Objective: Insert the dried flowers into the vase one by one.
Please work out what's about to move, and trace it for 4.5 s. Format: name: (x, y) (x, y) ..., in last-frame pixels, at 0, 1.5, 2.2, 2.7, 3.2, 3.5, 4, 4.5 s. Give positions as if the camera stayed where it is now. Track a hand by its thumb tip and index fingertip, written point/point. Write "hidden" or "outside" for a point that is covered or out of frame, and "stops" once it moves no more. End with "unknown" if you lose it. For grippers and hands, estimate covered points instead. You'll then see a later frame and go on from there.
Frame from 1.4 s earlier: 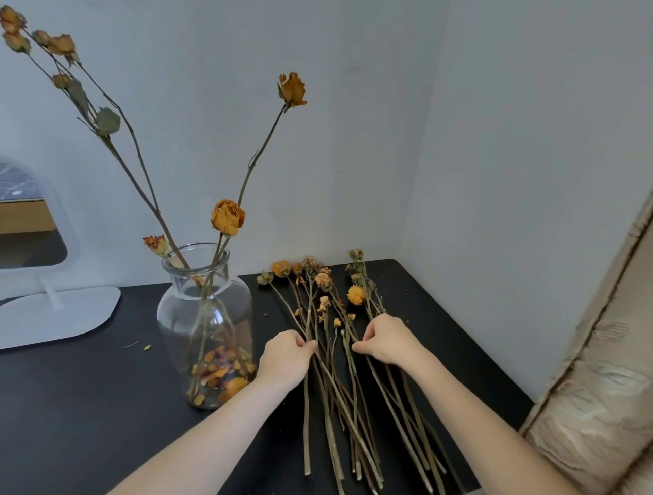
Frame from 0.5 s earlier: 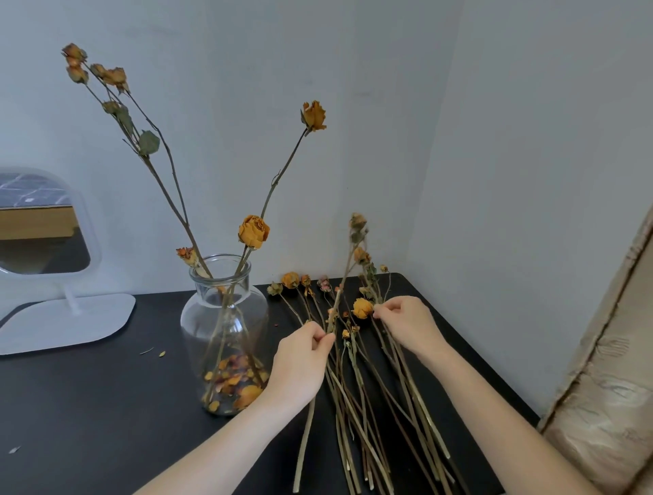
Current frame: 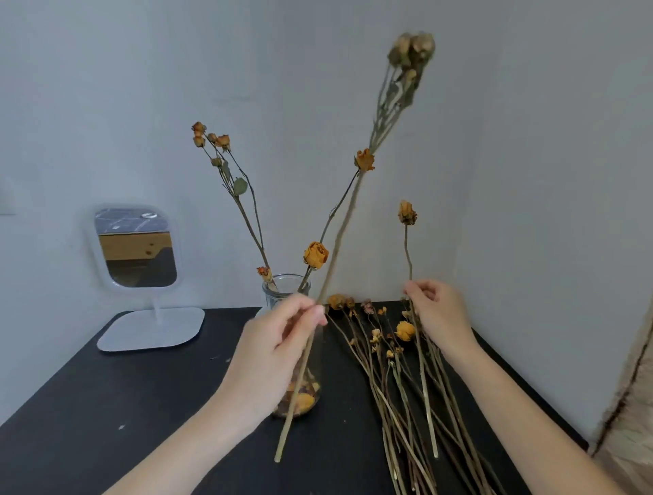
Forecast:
clear glass vase: (298, 352) (298, 352) (280, 346) (280, 344) (281, 339) stops
dried spray of pale roses with leaves: (337, 245) (281, 235) (305, 237) stops
dried orange rose with red-edged petals: (416, 322) (377, 301) (380, 220) (402, 166) (373, 178) (323, 221) (315, 243) (304, 249)
left hand: (321, 313)/(331, 323) (286, 216)/(282, 232) (283, 328)/(271, 290) (310, 307)/(287, 281) (311, 302)/(291, 282) (311, 300)/(291, 282) (309, 299)/(290, 280) (311, 298)/(293, 274)
right hand: (404, 280)/(399, 282) (369, 276)/(365, 279) (380, 209)/(369, 217) (392, 169)/(379, 179) (353, 187)/(347, 197) (300, 239)/(303, 248) (304, 250)/(302, 259) (284, 268)/(287, 279)

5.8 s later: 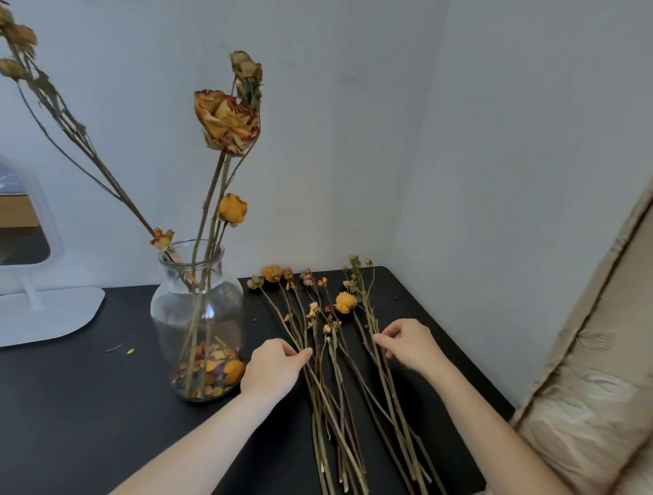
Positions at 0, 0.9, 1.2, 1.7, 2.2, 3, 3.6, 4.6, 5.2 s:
large dried yellow rose: (308, 362) (306, 349) (312, 335) (300, 282) outside (136, 66) (157, 160) (211, 195) (211, 195)
dried branching spray of greenish buds: (380, 342) (386, 328) (384, 315) (362, 271) (312, 251) (313, 252) (307, 251) (301, 233) (322, 191)
left hand: (309, 343)/(299, 357) (305, 330)/(306, 342) (313, 321)/(317, 331) (269, 357)/(270, 372) (13, 177)/(34, 200) (147, 151)/(152, 155) (166, 148)/(177, 161) (182, 294)/(142, 260) (219, 283)/(196, 254)
right hand: (371, 335)/(376, 337) (377, 313)/(373, 322) (376, 296)/(372, 303) (358, 264)/(351, 267) (306, 240)/(296, 242) (305, 238)/(297, 243) (298, 241)/(293, 244) (295, 220)/(286, 226) (311, 198)/(297, 204)

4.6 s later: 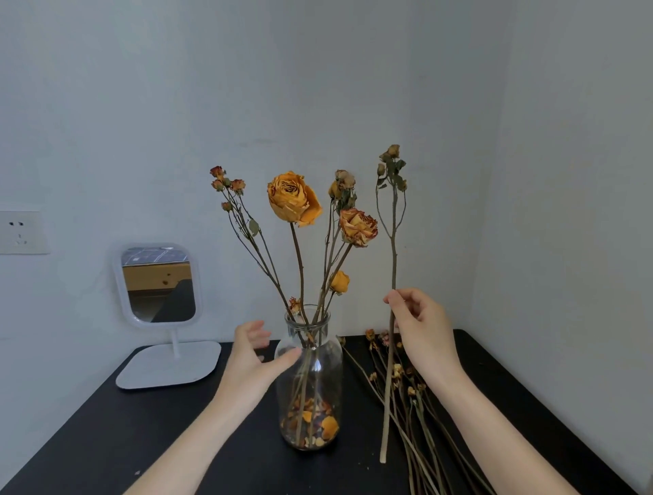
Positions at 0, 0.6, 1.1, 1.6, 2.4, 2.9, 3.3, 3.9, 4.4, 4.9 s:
dried branching spray of greenish buds: (393, 301) (409, 267) (419, 259) (480, 221) (412, 204) (372, 206) (352, 269) (344, 279) (353, 273) (353, 273)
left hand: (300, 349)/(269, 322) (326, 342)/(308, 317) (331, 347)/(310, 315) (336, 347)/(310, 324) (329, 350)/(310, 321) (328, 350)/(309, 316) (327, 351)/(311, 318) (346, 345)/(319, 318) (329, 355)/(291, 329) (398, 428)/(390, 436)
right hand: (389, 291)/(382, 295) (401, 273)/(391, 279) (409, 270)/(397, 275) (443, 244)/(428, 252) (375, 245)/(363, 251) (345, 265)/(333, 268) (334, 292)/(333, 291) (344, 289)/(337, 285) (372, 305)/(365, 301) (447, 385)/(443, 382)

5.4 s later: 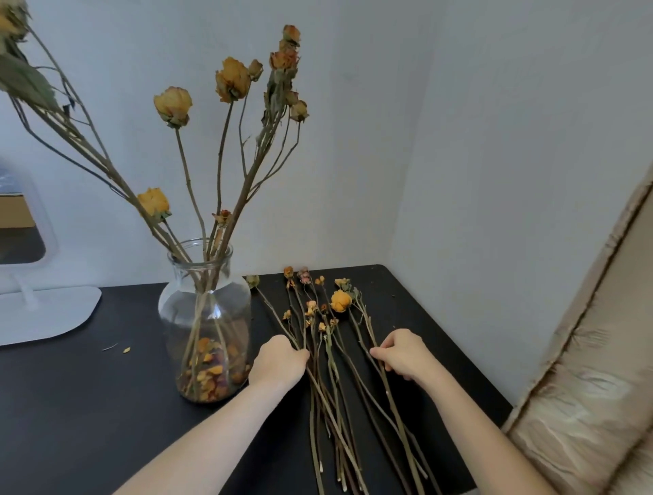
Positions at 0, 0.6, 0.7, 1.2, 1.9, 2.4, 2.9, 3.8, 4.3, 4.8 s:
clear glass vase: (206, 327) (206, 327) (206, 327) (206, 327) (206, 327) (206, 327) (206, 327) (206, 327) (199, 332) (195, 334)
dried white rose: (305, 362) (302, 334) (303, 319) (74, 227) outside outside (181, 135) (189, 183) stops
dried leafy spray with small pale buds: (381, 362) (387, 332) (387, 321) (358, 265) (323, 250) (320, 255) (309, 257) (333, 191) (416, 73) (312, 64)
left hand: (303, 348)/(294, 363) (312, 320)/(311, 332) (314, 314)/(313, 326) (202, 338)/(216, 339) (105, 74)/(117, 83) (68, 27)/(84, 41) (200, 208)/(202, 207) (200, 288)/(157, 262) (223, 282)/(200, 249) (219, 285)/(193, 252)
right hand: (369, 348)/(374, 358) (377, 309)/(379, 316) (378, 294)/(380, 300) (353, 252)/(353, 255) (319, 240)/(320, 241) (316, 245)/(317, 246) (305, 245)/(306, 246) (322, 202)/(315, 205) (375, 107)/(363, 111) (267, 124)/(259, 130)

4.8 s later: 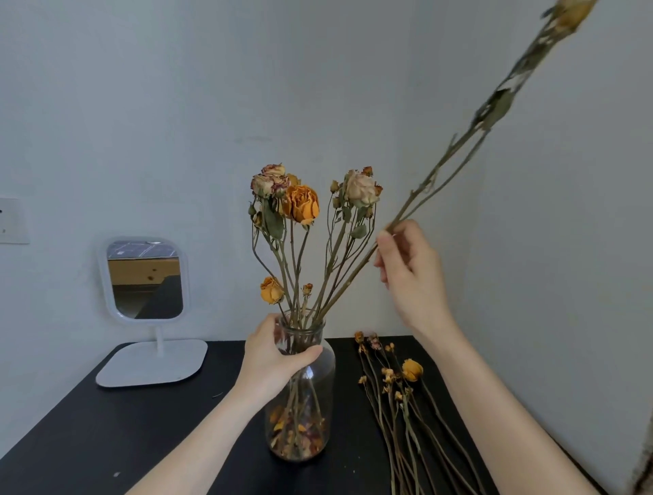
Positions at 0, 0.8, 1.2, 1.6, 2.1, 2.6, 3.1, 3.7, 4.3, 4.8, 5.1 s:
dried leafy spray with small pale buds: (413, 199) (328, 277) (323, 278) (325, 280) (323, 273) (323, 273) (323, 273) (323, 273) hidden hidden hidden
thin dried stem with one red bud: hidden hidden hidden hidden (386, 452) (386, 452) (392, 451) (398, 439) (370, 434) (377, 436) (390, 452)
short dark stem with orange bud: hidden hidden hidden hidden hidden hidden (400, 422) (424, 402) (408, 401) (411, 407) (425, 406)
left hand: (321, 347)/(301, 319) (320, 347)/(302, 317) (320, 347)/(302, 317) (321, 346)/(302, 316) (350, 423)/(331, 408) (385, 411)/(375, 423) (384, 417)/(377, 435) (394, 391)/(395, 401) (362, 390)/(368, 395) (368, 392)/(373, 396) (374, 400)/(376, 409)
right hand: (377, 233)/(373, 239) (316, 287)/(312, 289) (316, 295)/(314, 297) (322, 300)/(320, 298) (428, 362)/(427, 362) (421, 407)/(422, 402) (386, 410)/(392, 425) (413, 372)/(414, 393) (401, 387)/(407, 402) (405, 399)/(403, 410) (417, 397)/(414, 408)

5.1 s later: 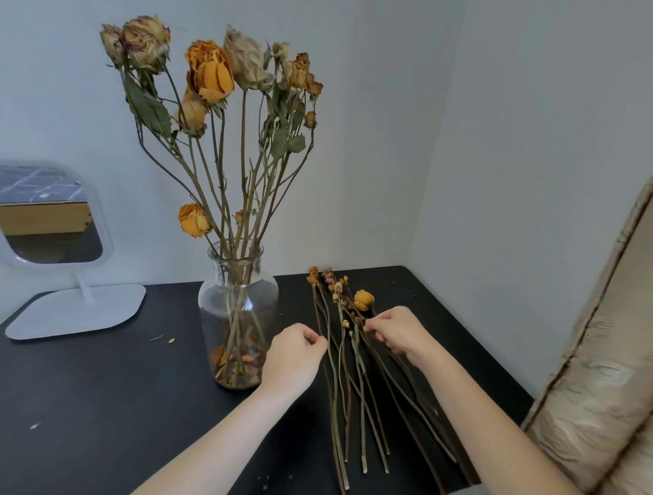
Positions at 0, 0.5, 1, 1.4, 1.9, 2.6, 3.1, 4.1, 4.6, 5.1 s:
thin dried stem with one red bud: (329, 378) (315, 393) stops
short dark stem with orange bud: (372, 332) (388, 337) (388, 338) (386, 314) (333, 258) (326, 255) (324, 258) (328, 233) (330, 224) (351, 186)
short dried sprig of small yellow buds: hidden (334, 379) (332, 365) (323, 349) outside (90, 157) (163, 205) (199, 244) stops
left hand: (321, 330)/(323, 338) (336, 326)/(323, 337) (330, 312)/(341, 339) (332, 310)/(343, 331) outside/(53, 282) (103, 142)/(139, 166) (180, 180)/(195, 183) (253, 285)/(253, 251) (267, 274)/(230, 250) (273, 272)/(237, 253)
right hand: (365, 324)/(362, 335) (373, 321)/(371, 333) (377, 322)/(372, 332) (375, 294)/(368, 303) (333, 243)/(323, 250) (325, 244)/(315, 250) (321, 249)/(311, 255) (325, 226)/(315, 231) (328, 218)/(316, 224) (339, 191)/(325, 200)

